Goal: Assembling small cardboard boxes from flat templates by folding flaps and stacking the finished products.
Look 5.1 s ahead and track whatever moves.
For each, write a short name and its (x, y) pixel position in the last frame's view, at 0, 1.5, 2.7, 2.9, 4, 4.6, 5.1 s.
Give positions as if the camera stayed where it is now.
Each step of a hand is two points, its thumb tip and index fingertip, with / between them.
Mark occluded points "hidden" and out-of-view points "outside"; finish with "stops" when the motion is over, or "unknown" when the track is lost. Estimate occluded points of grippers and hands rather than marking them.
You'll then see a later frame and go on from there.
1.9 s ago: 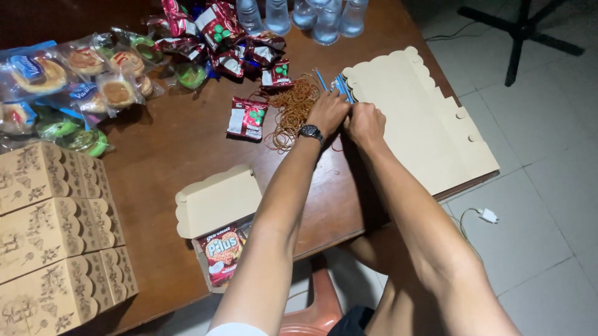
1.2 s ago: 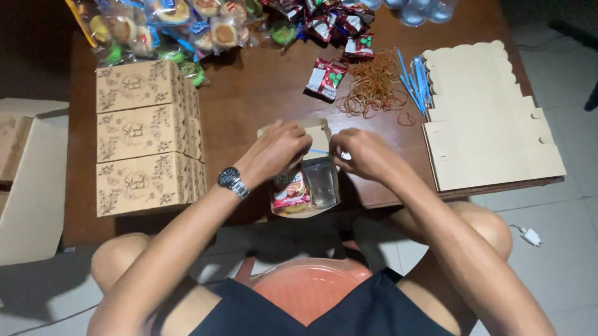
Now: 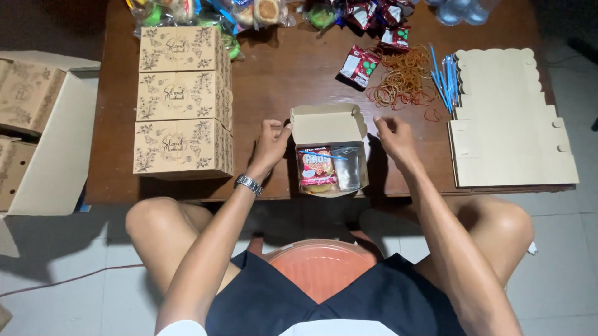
floral printed cardboard snack box: (329, 159) (336, 159) (332, 157) (334, 148) (335, 131) stops
left hand: (291, 127)/(279, 126) (285, 157)/(301, 136) (308, 161)/(291, 153) (308, 153)/(293, 143) (310, 140)/(297, 131) (310, 143)/(297, 133) (315, 145)/(298, 134)
right hand: (376, 117)/(379, 120) (381, 150)/(365, 134) (363, 158)/(367, 165) (365, 151)/(369, 157) (361, 136)/(369, 139) (361, 138)/(368, 140) (353, 141)/(364, 143)

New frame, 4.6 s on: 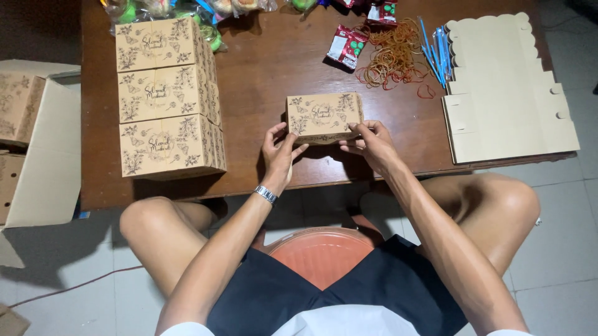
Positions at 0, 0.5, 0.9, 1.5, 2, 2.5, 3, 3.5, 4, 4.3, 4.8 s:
left hand: (299, 132)/(285, 123) (304, 133)/(287, 124) (304, 130)/(285, 123) (305, 128)/(286, 129) (304, 127)/(285, 129) (305, 121)/(283, 129) (305, 126)/(294, 137) (304, 132)/(288, 139) (297, 130)/(274, 124) (327, 120)/(325, 92) (330, 124)/(323, 98)
right hand: (350, 123)/(358, 124) (343, 126)/(355, 127) (342, 124)/(356, 124) (343, 124)/(356, 123) (341, 123)/(353, 122) (341, 122)/(353, 121) (342, 124)/(355, 121) (343, 128)/(358, 110) (346, 128)/(362, 108) (333, 118)/(339, 93) (330, 122)/(338, 98)

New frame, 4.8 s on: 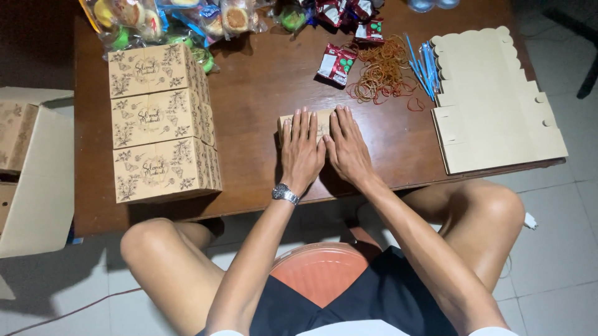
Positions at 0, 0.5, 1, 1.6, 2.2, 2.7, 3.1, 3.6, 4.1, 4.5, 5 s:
left hand: (324, 140)/(316, 115) (323, 140)/(304, 116) (324, 158)/(313, 124) (322, 159)/(285, 112) (312, 161)/(296, 116) (315, 159)/(281, 116) (308, 167)/(287, 124) (314, 187)/(318, 153) (317, 188)/(320, 154) stops
right hand: (324, 138)/(331, 115) (328, 138)/(335, 112) (323, 154)/(335, 112) (326, 156)/(344, 111) (328, 155)/(337, 112) (333, 154)/(347, 111) (355, 150)/(353, 124) (384, 86)/(386, 69) (398, 69)/(395, 66) (399, 82)/(398, 80) (394, 82)/(397, 78)

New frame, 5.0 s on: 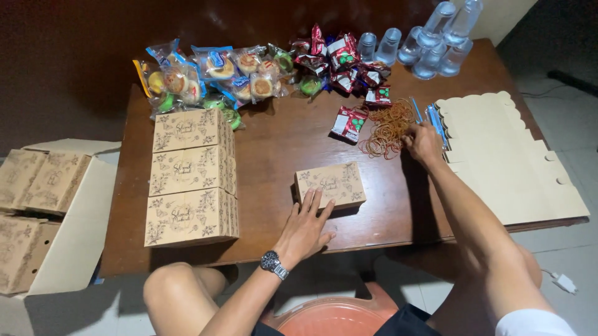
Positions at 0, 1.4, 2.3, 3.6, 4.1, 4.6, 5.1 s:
thin rubber band: hidden (345, 199) (328, 217) (349, 172) (351, 176) (349, 176) (341, 179)
left hand: (333, 235)/(332, 203) (325, 198)/(313, 226) (318, 178)/(317, 168) (339, 184)/(341, 162) (338, 209)/(346, 160) (338, 207)/(343, 161) (354, 205)/(342, 164)
right hand: (403, 137)/(406, 134) (377, 179)/(375, 182) (349, 232)/(336, 247) (340, 210)/(369, 200) (356, 191)/(355, 196) (337, 193)/(358, 193) (336, 203)/(365, 186)

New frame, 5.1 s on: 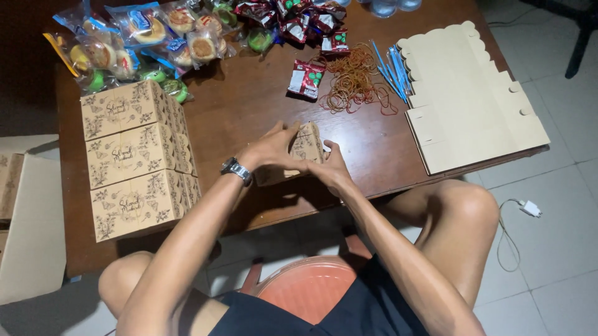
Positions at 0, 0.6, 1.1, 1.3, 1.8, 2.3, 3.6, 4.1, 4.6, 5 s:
thin rubber band: (297, 143) (289, 153) (288, 152) (290, 158) (293, 160) (297, 160) (295, 145) (298, 151) stops
left hand: (311, 168)/(298, 126) (307, 128)/(307, 122) (300, 110)/(301, 112) (294, 125)/(291, 124) (285, 134)/(285, 135) (286, 147)/(286, 146) (300, 164)/(300, 165) (307, 174)/(306, 174) (302, 177)/(301, 175) (310, 183)/(311, 173)
right hand: (296, 168)/(327, 145) (300, 171)/(325, 133) (298, 174)/(317, 136) (303, 171)/(320, 136) (306, 169)/(318, 135) (311, 156)/(319, 136) (312, 143)/(321, 139) (306, 146)/(323, 148) stops

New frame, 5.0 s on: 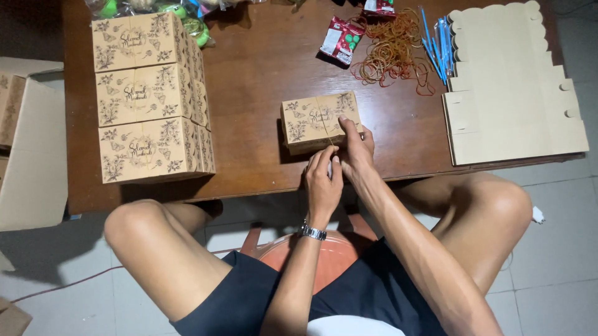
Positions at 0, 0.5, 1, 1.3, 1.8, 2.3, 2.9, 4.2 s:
floral printed cardboard snack box: (320, 122) (319, 119) (318, 121) (317, 122) (318, 121) (319, 122) (317, 123) (278, 45)
thin rubber band: (323, 121) (318, 119) (318, 119) (318, 119) (318, 119) (318, 119) (318, 119) (277, 40)
left hand: (335, 158)/(338, 147) (310, 148)/(299, 137) (307, 142)/(294, 130) (306, 144)/(296, 130) (326, 149)/(333, 142) (324, 150)/(333, 143) (298, 133)/(282, 106) (230, 43)/(225, 20)
right hand: (337, 114)/(350, 122) (329, 125)/(344, 125) (326, 133)/(345, 121) (338, 133)/(360, 112) (345, 144)/(337, 143) (347, 141)/(342, 146) (346, 123)/(353, 101) (318, 48)/(319, 30)

